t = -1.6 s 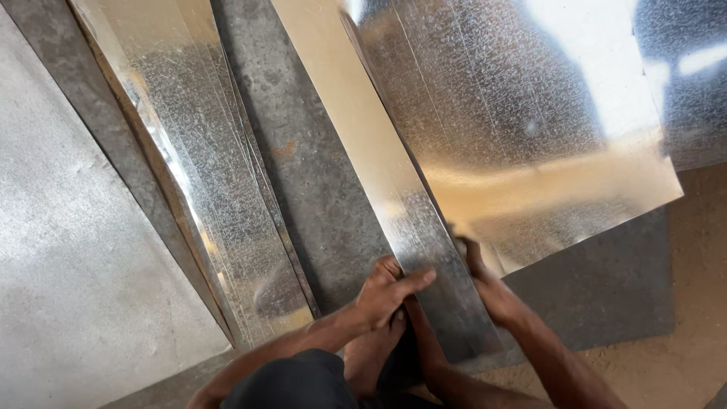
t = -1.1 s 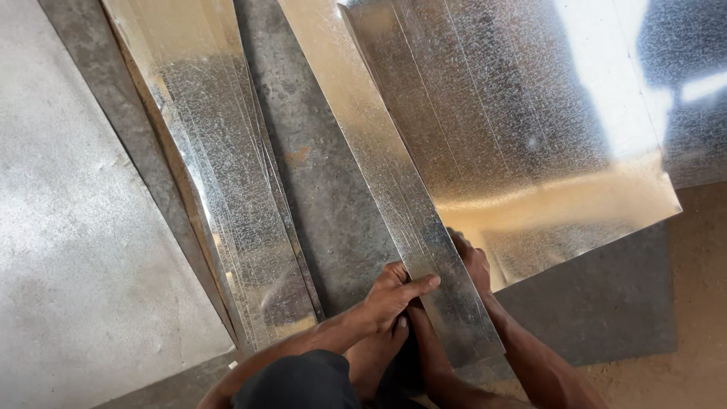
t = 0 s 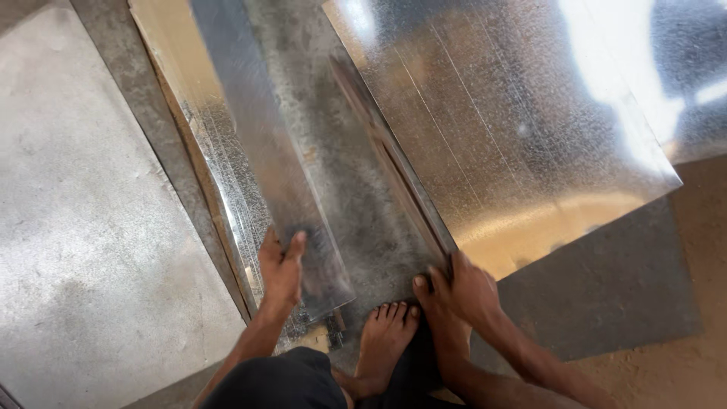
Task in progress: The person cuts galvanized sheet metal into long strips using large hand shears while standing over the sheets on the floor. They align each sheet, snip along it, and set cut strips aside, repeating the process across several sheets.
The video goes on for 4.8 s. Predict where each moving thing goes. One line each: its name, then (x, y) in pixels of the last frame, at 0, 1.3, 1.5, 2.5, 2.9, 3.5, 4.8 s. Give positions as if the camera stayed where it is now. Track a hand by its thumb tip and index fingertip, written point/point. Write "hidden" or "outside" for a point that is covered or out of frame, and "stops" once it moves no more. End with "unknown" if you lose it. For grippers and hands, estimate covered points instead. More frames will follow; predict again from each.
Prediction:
large metal hand shears: (393, 159) (432, 273) (379, 194) (471, 250) (469, 250) (469, 251) (458, 248)
scribed galvanized metal sheet: (500, 119) (451, 145) (478, 146) (454, 151) (455, 148) (451, 144) (485, 159)
long galvanized metal strip: (267, 153) (242, 160) stops
left hand: (305, 237)/(297, 222) (401, 240)/(402, 240) (424, 225)/(416, 208) (433, 197)/(421, 190) (431, 195)/(429, 187) (429, 191)/(420, 184) (429, 209)/(428, 203)
right hand: (432, 271)/(454, 268) (468, 300)/(473, 293) (454, 303)/(471, 288) (433, 286)/(432, 276) (434, 287)/(432, 277) (433, 294)/(429, 275) (506, 357)/(511, 365)

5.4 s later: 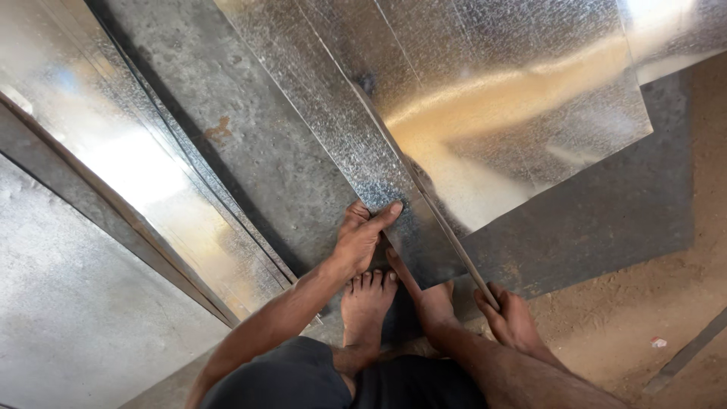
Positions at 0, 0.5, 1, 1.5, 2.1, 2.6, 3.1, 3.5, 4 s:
large metal hand shears: (418, 182) (399, 152) (376, 129) (363, 109) (341, 75) (330, 65) (342, 160) (344, 173) (344, 173)
scribed galvanized metal sheet: (477, 97) (479, 76) (476, 79) (481, 69) (479, 71) (479, 71) (479, 71) (479, 71) (432, 75)
long galvanized metal strip: hidden (334, 133) (334, 153) (331, 149) (330, 144) (326, 167) (147, 176) (169, 194) (169, 194)
left hand: (396, 211)/(394, 206) (403, 222)/(402, 222) (404, 234)/(405, 238) (406, 237)/(412, 236) (411, 237)/(415, 230) (409, 254)/(410, 249) (238, 267)/(226, 255) (252, 302)/(221, 281) (376, 213)/(401, 209)
right hand: (477, 296)/(487, 298) (476, 292)/(473, 271) (448, 255)/(452, 224) (432, 235)/(431, 196) (416, 212)/(420, 190) (400, 173)/(404, 162) (421, 289)/(443, 272) (555, 212)/(558, 206) (506, 239)/(498, 231)

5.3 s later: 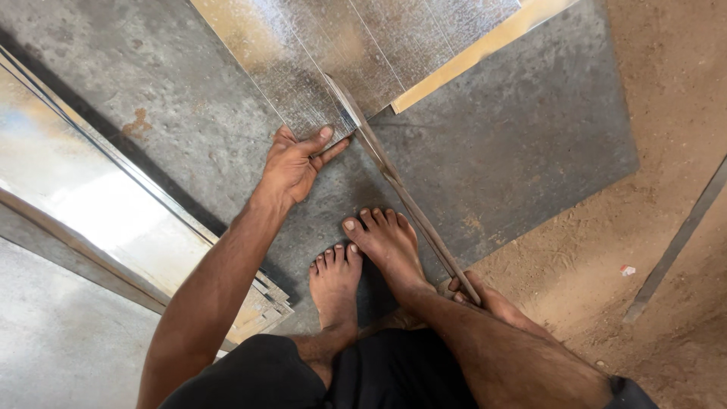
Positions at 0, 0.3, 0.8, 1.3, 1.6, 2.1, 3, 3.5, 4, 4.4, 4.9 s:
large metal hand shears: (393, 180) (392, 181) (390, 181) (394, 181) (391, 183) (390, 182) (375, 165) (359, 143) (337, 122) (281, 78) (282, 85)
scribed galvanized metal sheet: (346, 48) (343, 54) (342, 52) (339, 49) (361, 69) (370, 80) (397, 79) (397, 61) (394, 57) (388, 44) (370, 35)
long galvanized metal strip: hidden hidden hidden hidden hidden hidden hidden hidden (275, 110) (263, 109) (260, 106)
left hand: (327, 131)/(322, 113) (326, 132)/(321, 113) (320, 122)/(318, 110) (326, 129)/(316, 117) (354, 176)/(349, 169) (383, 218)/(384, 205) (353, 186)/(349, 180) (347, 182)/(339, 184) (352, 189)/(354, 185) (351, 201)/(352, 196) (351, 191)/(358, 195)
right hand: (363, 243)/(355, 223) (365, 243)/(353, 223) (361, 244)/(349, 221) (362, 243)/(353, 223) (447, 285)/(452, 278) (456, 280)/(457, 267) (449, 276)/(447, 256) (439, 254)/(443, 251) (438, 245)/(436, 237) (394, 213)/(397, 179) (403, 208)/(403, 204)

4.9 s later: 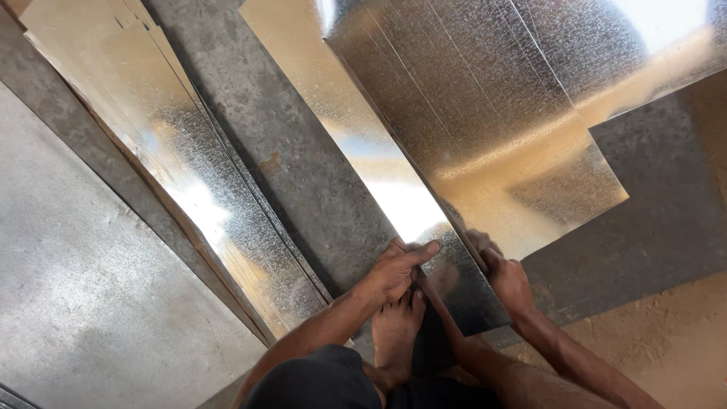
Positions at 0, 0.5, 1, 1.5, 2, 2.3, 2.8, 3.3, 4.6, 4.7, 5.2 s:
large metal hand shears: (403, 153) (363, 119) (364, 117) (356, 138) (358, 207) (358, 207) (358, 207) (418, 206) (487, 219) stops
scribed galvanized metal sheet: (471, 119) (470, 101) (463, 127) (463, 127) (463, 127) (463, 127) (410, 130) (416, 95) (438, 116) (434, 112) (430, 105)
long galvanized metal strip: (375, 165) (373, 163) (381, 178) (295, 154) (223, 187) (219, 195) stops
left hand: (433, 243)/(438, 248) (436, 252)/(438, 247) (443, 265)/(444, 264) (342, 240)/(338, 234) (275, 286)/(262, 277) (311, 303)/(292, 280) (396, 233)/(417, 227) (389, 154)/(385, 151) (421, 173)/(416, 165) (419, 169)/(419, 162) (418, 162)/(411, 151)
right hand: (476, 267)/(476, 263) (445, 229)/(443, 207) (438, 200)/(439, 179) (420, 229)/(438, 215) (539, 248)/(538, 248) (585, 235)/(585, 233) (510, 271)/(509, 265) (508, 312)/(523, 305) (533, 344)/(540, 341) (534, 340)/(544, 329) (533, 337)/(551, 353)

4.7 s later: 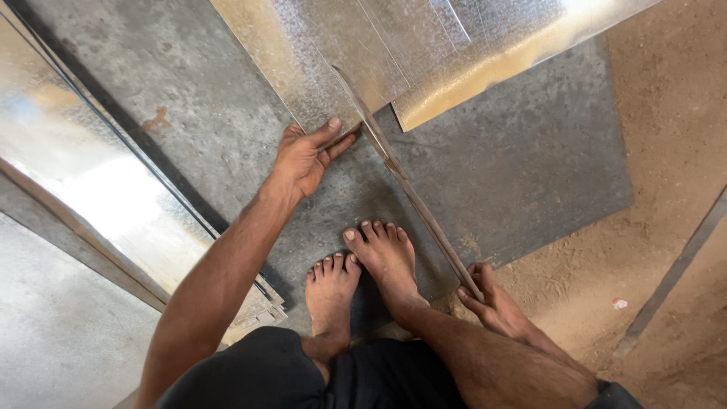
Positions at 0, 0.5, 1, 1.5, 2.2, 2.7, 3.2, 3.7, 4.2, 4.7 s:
large metal hand shears: (398, 173) (398, 173) (395, 186) (397, 185) (379, 172) (348, 133) (344, 136) (318, 104) (300, 74) (288, 60)
scribed galvanized metal sheet: (346, 51) (341, 42) (350, 72) (357, 79) (375, 94) (388, 82) (386, 84) (384, 82) (374, 66) (369, 61)
long galvanized metal strip: hidden hidden hidden hidden hidden (291, 121) (283, 124) (267, 131) (243, 127) (251, 133)
left hand: (336, 122)/(337, 113) (334, 113)/(326, 101) (366, 178)/(364, 169) (388, 218)/(390, 209) (364, 198)/(365, 186) (362, 202)/(363, 197) (356, 200)/(357, 197) (360, 211)/(346, 220) (360, 215)/(367, 209) (360, 214)/(365, 206)
right hand: (459, 289)/(468, 277) (458, 285)/(475, 297) (455, 294)/(461, 291) (460, 289)/(458, 278) (442, 278)/(448, 276) (437, 270)/(430, 231) (423, 259)/(420, 246) (408, 243)/(411, 218) (394, 194)/(395, 172) (377, 189)/(377, 164)

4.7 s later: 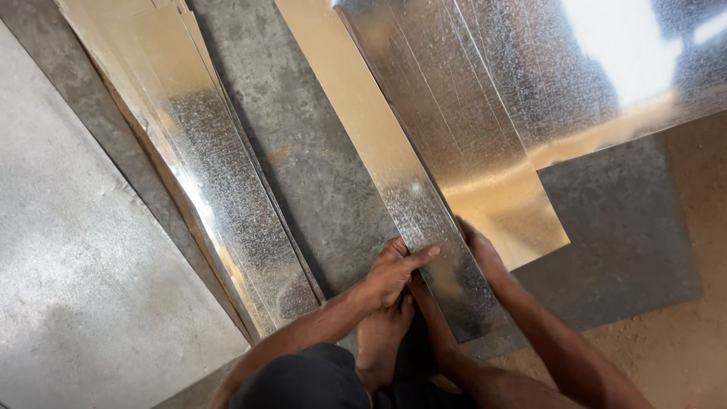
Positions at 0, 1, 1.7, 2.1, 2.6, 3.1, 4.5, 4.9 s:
large metal hand shears: (398, 123) (377, 177) (378, 177) (378, 177) (409, 183) (455, 231) stops
scribed galvanized metal sheet: (457, 131) (456, 138) (455, 140) (366, 100) (373, 72) (391, 106) (393, 121) (402, 134)
long galvanized metal strip: (389, 165) (225, 175) (235, 175) stops
left hand: (434, 252)/(438, 247) (261, 261)/(256, 256) (366, 267)/(379, 253) (376, 222)/(388, 213) (370, 144)/(375, 138) (397, 161)/(394, 147) (402, 167)/(397, 157) (421, 215)/(420, 208)
right hand: (446, 237)/(447, 216) (436, 291)/(458, 279) (545, 203)/(547, 204) (514, 228)/(514, 223) (476, 287)/(491, 268) (502, 359)/(503, 345) (491, 339)/(498, 356) (491, 339)/(496, 342)

